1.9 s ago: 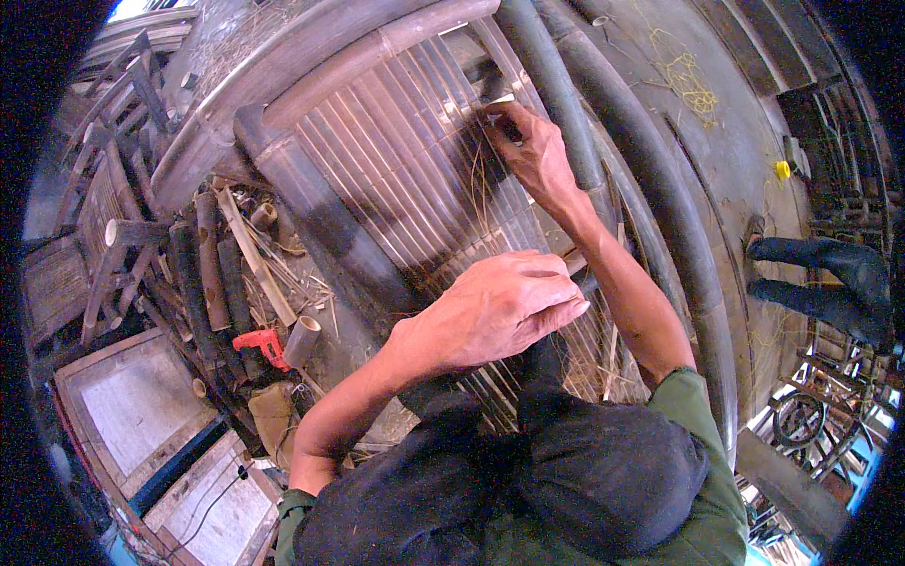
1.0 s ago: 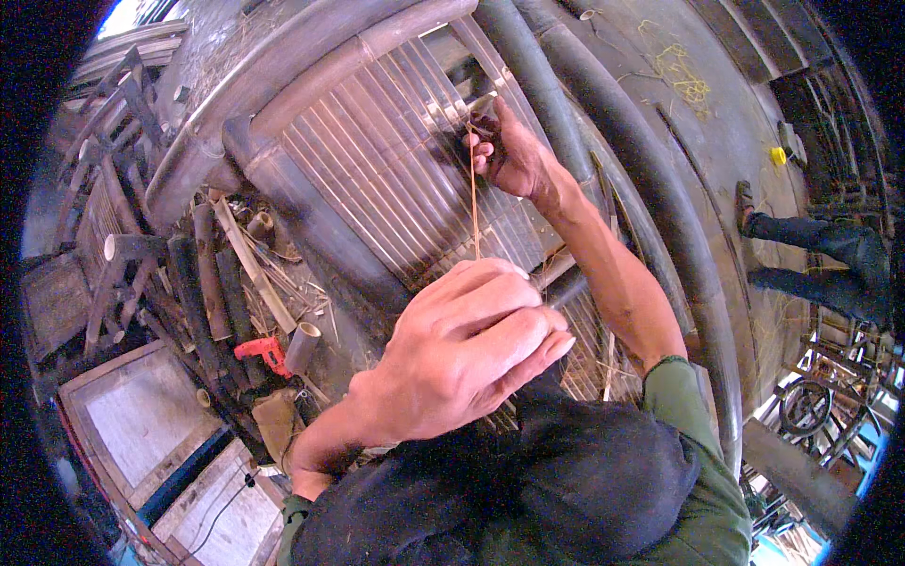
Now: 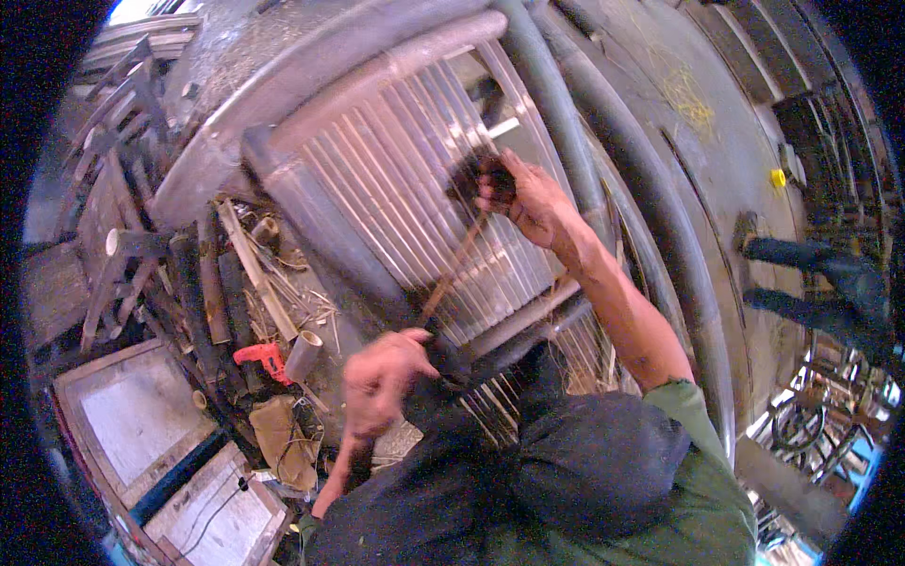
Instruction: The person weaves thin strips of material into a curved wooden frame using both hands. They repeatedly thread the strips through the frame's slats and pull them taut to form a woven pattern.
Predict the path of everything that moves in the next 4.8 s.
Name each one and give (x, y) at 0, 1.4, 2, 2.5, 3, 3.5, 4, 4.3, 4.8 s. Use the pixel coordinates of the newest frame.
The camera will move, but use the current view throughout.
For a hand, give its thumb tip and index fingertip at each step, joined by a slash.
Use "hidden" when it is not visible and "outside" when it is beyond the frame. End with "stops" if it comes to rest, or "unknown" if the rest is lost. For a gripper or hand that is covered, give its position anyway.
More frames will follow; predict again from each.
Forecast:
thin rattan binding strip: (455, 262) (443, 168) hidden hidden hidden hidden hidden hidden hidden
thin rattan binding strip: hidden (458, 274) hidden hidden hidden hidden hidden (569, 271) (574, 254)
flat bamboo slat: (520, 106) (520, 106) (535, 163) (524, 153) (520, 147) (527, 182) (507, 178) (514, 182) (520, 174)
left hand: (402, 361)/(415, 372) (525, 376)/(528, 360) (533, 204)/(534, 197) (533, 205)/(536, 200) (491, 97)/(498, 86) (513, 124)/(502, 116) (513, 207)/(518, 204) (525, 209)/(522, 203) (538, 200)/(514, 194)
right hand: (507, 149)/(492, 169) (604, 352)/(603, 345) (560, 244)/(559, 235) (552, 237)/(555, 229) (537, 209)/(539, 200) (570, 247)/(569, 238) (524, 266)/(525, 271) (584, 291)/(574, 287) (589, 241)/(594, 240)

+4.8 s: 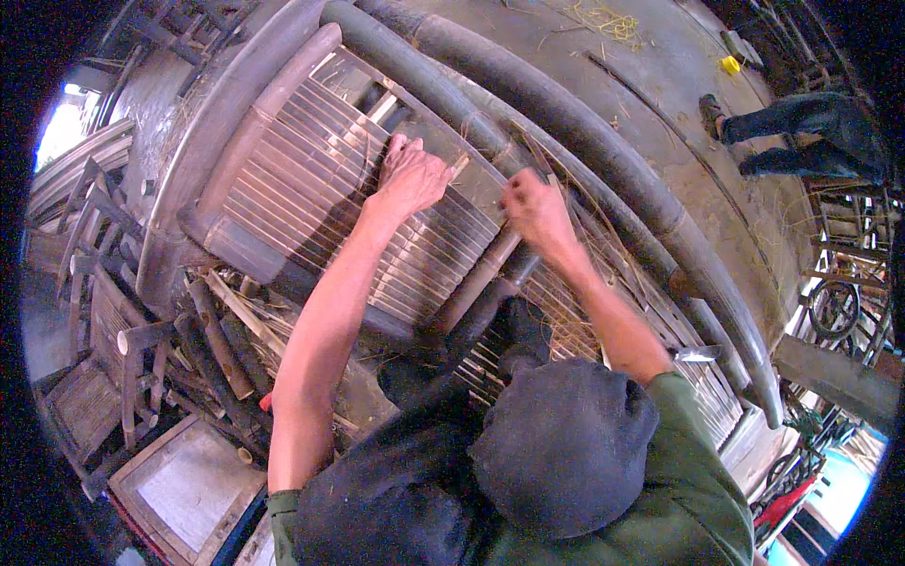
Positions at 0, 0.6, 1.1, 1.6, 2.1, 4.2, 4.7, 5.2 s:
thin rattan binding strip: (498, 205) (451, 190) (454, 177) (478, 181) (519, 236) (424, 124) (422, 128) (520, 194)
left hand: (448, 169)/(428, 172) (448, 170)/(437, 170) (461, 157)/(457, 174) (449, 152)/(443, 156) (447, 168)/(440, 161) (421, 174)/(425, 166) (430, 172)/(431, 161) (449, 179)/(450, 157)
right hand: (510, 187)/(517, 184) (451, 173)/(444, 189) (447, 178)/(440, 176) (501, 211)/(502, 213) (605, 312)/(607, 314) (418, 135)/(434, 158) (420, 123)/(437, 147) (615, 177)/(606, 193)

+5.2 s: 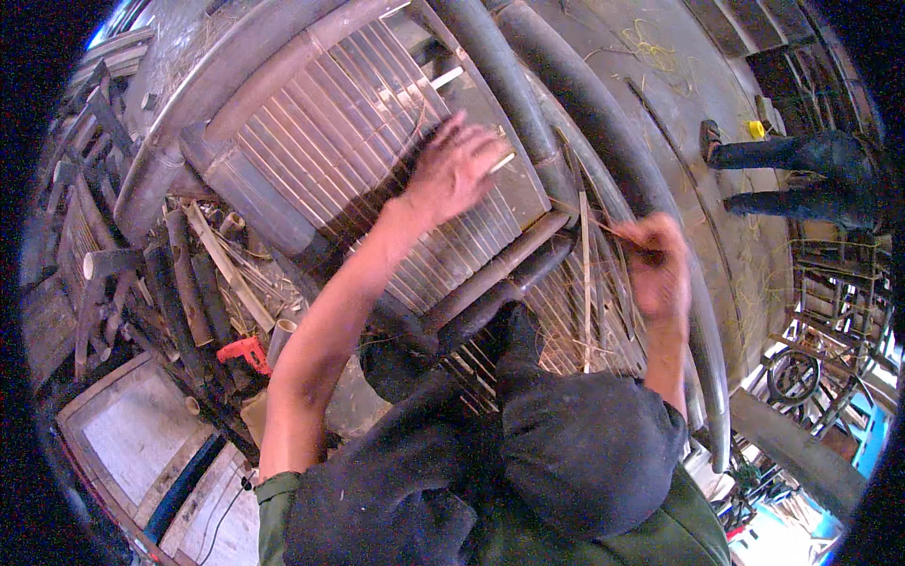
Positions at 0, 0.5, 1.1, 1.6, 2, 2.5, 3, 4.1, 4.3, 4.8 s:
thin rattan binding strip: (413, 130) (413, 130) (422, 126) (417, 131) (410, 148) (404, 151) (454, 103) (437, 87) (440, 86) (440, 67)
thin rattan binding strip: (580, 212) (557, 250) hidden hidden hidden hidden hidden hidden hidden hidden
left hand: (496, 170)/(504, 149) (503, 265)/(507, 250) (389, 83)/(410, 50) (400, 166)/(387, 146) (408, 174)/(402, 175) (402, 173)/(401, 174) (427, 133)/(419, 106) (438, 64)/(426, 67) (443, 62)/(435, 62) (437, 54)/(429, 45)
right hand: (662, 222)/(648, 233) (593, 271)/(591, 258) (416, 140)/(427, 147) (453, 169)/(445, 176) (445, 147)/(436, 157) (421, 104)/(410, 119) (477, 99)/(468, 108) (449, 71)/(438, 82) (455, 97)/(440, 94) (476, 100)/(488, 101)

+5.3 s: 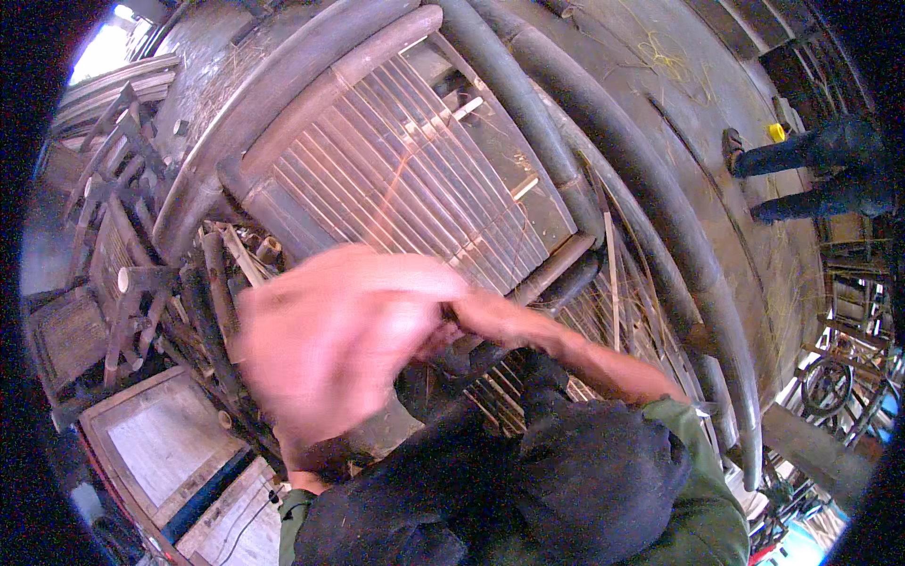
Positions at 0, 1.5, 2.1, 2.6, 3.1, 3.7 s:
thin rattan binding strip: (389, 195) (417, 285) (445, 170) hidden hidden hidden
flat bamboo slat: (512, 127) (512, 127) (498, 123) (500, 119) (513, 151) (481, 145)
left hand: (421, 309)/(425, 298) (359, 373)/(378, 397) (439, 244)/(442, 223) (518, 159)/(521, 146) (511, 159)/(503, 151) (513, 164)/(488, 165)
right hand: (445, 234)/(408, 272) (457, 146)/(452, 176) (557, 228)/(560, 203) (562, 228)/(560, 201) (637, 335)/(635, 325) (528, 243)/(531, 226)

